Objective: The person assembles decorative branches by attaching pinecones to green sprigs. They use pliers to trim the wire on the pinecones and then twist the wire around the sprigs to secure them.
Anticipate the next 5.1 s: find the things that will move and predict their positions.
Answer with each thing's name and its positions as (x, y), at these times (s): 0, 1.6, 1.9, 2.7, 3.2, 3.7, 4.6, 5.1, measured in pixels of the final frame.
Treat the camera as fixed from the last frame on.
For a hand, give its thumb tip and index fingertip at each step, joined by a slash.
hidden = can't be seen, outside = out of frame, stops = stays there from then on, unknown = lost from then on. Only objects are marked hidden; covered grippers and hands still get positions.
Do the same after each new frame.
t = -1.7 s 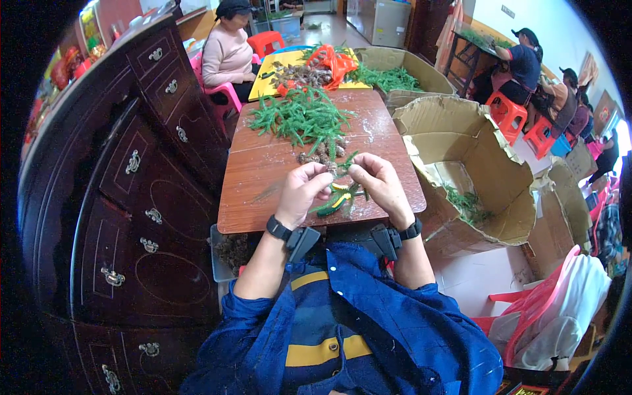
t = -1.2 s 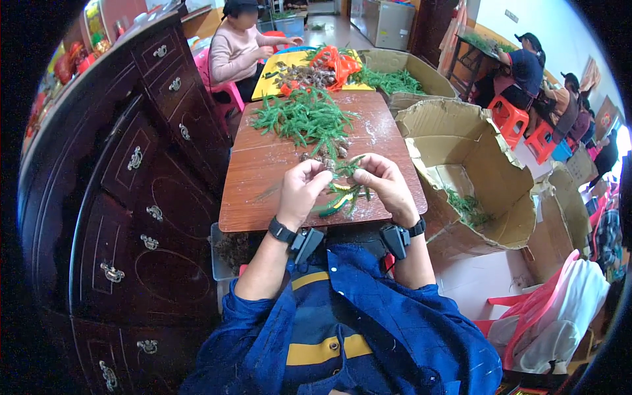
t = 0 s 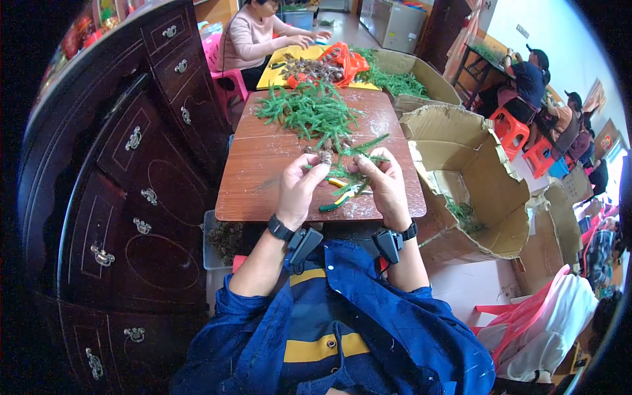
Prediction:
green sprig: (355, 168) (319, 172) (321, 175) (311, 178) (312, 184) (314, 185) (322, 175) (342, 169)
small frosted pinecone: (325, 157) (305, 149) (300, 148) (291, 149) (302, 156) (298, 154) (276, 151) (300, 153)
left hand: (323, 165)/(326, 162) (304, 157)/(302, 151) (302, 156)/(299, 148) (291, 157)/(293, 154) (301, 162)/(299, 156) (299, 162)/(298, 155) (277, 156)/(283, 153) (298, 160)/(305, 159)
right hand: (363, 160)/(366, 160) (330, 191)/(328, 180) (332, 187)/(332, 179) (314, 195)/(315, 176) (318, 190)/(319, 178) (309, 196)/(316, 191) (332, 174)/(331, 170) (357, 160)/(345, 156)

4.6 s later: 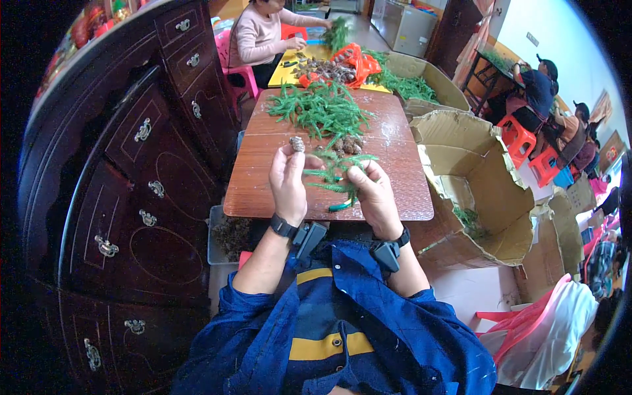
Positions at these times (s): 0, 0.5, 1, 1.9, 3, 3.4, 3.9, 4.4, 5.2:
green sprig: (341, 172) (360, 167) (363, 161) (348, 189) (363, 162) (362, 166) (358, 166) (350, 163) (343, 160)
small frosted pinecone: (297, 145) (321, 149) (345, 157) (343, 161) (349, 172) (343, 169) (340, 168) (352, 173) (348, 174)
left hand: (298, 150)/(304, 148) (319, 155)/(325, 155) (342, 163)/(346, 159) (339, 167)/(344, 165) (342, 178)/(338, 175) (337, 176)/(331, 174) (334, 176)/(330, 175) (351, 185)/(346, 183) (348, 182)/(343, 169)
right hand: (351, 171)/(350, 167) (374, 159)/(362, 154) (379, 157)/(364, 154) (354, 172)/(354, 162) (370, 162)/(376, 157) (368, 161)/(372, 156) (362, 166)/(367, 162) (361, 164)/(365, 157) (360, 164)/(358, 159)

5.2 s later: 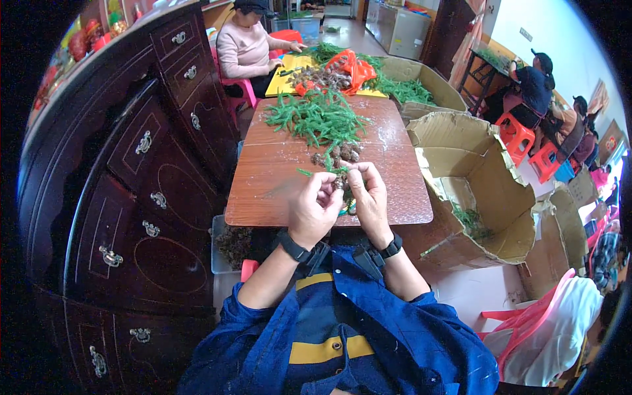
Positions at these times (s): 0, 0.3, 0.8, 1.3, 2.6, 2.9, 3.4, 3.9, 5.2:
green sprig: (334, 171) (334, 170) (332, 170) (339, 173) (342, 226) (337, 233) (326, 239) (328, 224) (358, 224)
small frosted pinecone: (339, 184) (342, 184) (339, 188) hidden (345, 217) (346, 223) (334, 228) hidden hidden
left hand: (339, 191)/(334, 179) (341, 193)/(337, 181) (338, 195)/(334, 186) (347, 197)/(347, 188) (332, 202)/(333, 200) (331, 207)/(334, 204) (320, 219)/(321, 216) (317, 210)/(316, 210) (339, 212)/(344, 209)
right hand: (351, 173)/(349, 168) (354, 174)/(350, 167) (345, 178)/(342, 176) (351, 176)/(348, 178) (339, 200)/(340, 204) (339, 208)/(339, 211) (327, 218)/(326, 220) (327, 208)/(326, 209) (346, 201)/(342, 204)

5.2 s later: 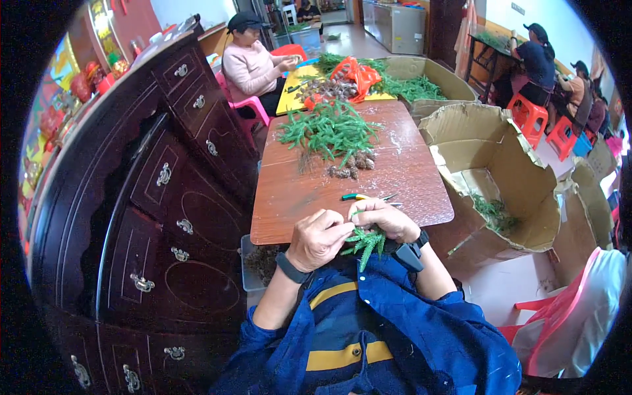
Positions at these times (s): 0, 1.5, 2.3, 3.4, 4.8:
green sprig: (365, 240) (359, 227) (368, 239) (410, 193) (408, 199)
left hand: (347, 231)/(350, 228) (344, 218)/(342, 215) (346, 225)/(347, 221) (379, 231)/(384, 196) (365, 219)/(373, 191)
right hand: (353, 219)/(350, 222) (353, 211)/(352, 213) (354, 216)/(351, 222) (415, 172)/(410, 173) (408, 173)/(405, 178)

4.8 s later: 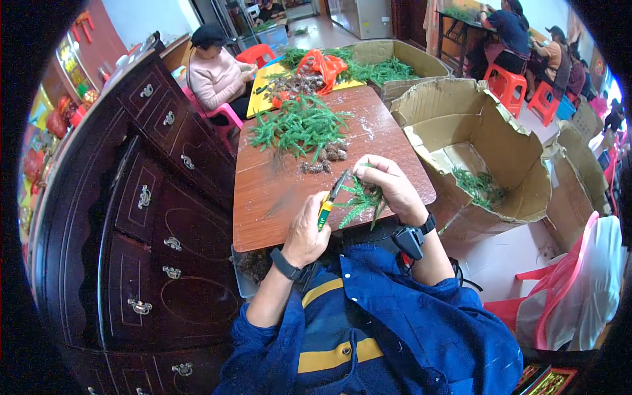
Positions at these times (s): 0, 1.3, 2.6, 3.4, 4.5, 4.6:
green and yellow pliers: (329, 200) (317, 211) (316, 215) (312, 220) (305, 220) (306, 221)
green sprig: (362, 198) (358, 185) (360, 215) (359, 217) (335, 204) (337, 204)
left hand: (323, 223)/(327, 194) (318, 227)/(319, 209) (312, 227)/(318, 205) (309, 233)/(314, 212) (310, 233)/(308, 219) (312, 234)/(310, 219)
right hand: (359, 170)/(356, 175) (363, 160)/(352, 163) (351, 193)/(339, 195) (341, 196)/(341, 201) (327, 194)/(331, 190) (330, 194)/(333, 189)

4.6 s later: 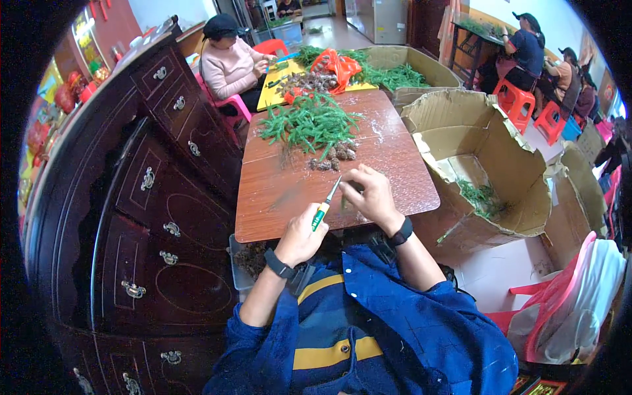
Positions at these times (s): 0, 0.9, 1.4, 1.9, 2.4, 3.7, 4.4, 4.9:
green and yellow pliers: (325, 206) (321, 215) (329, 216) (322, 202) (321, 207) (337, 206) (338, 163) (319, 153)
green sprig: (351, 195) (350, 193) (354, 194) (355, 194) (354, 201) (404, 179) hidden hidden
left hand: (323, 223)/(322, 208) (325, 231)/(330, 220) (327, 233)/(340, 226) (312, 219)/(314, 194) (307, 221)/(312, 198) (335, 220)/(331, 201) (340, 174)/(336, 159) (295, 168)/(293, 159)
right hand: (345, 184)/(348, 180) (344, 184)/(342, 180) (348, 187)/(345, 184) (347, 185)/(346, 179) (346, 188)/(347, 187) (396, 158)/(399, 164) (409, 96)/(416, 88) (299, 94)/(300, 102)

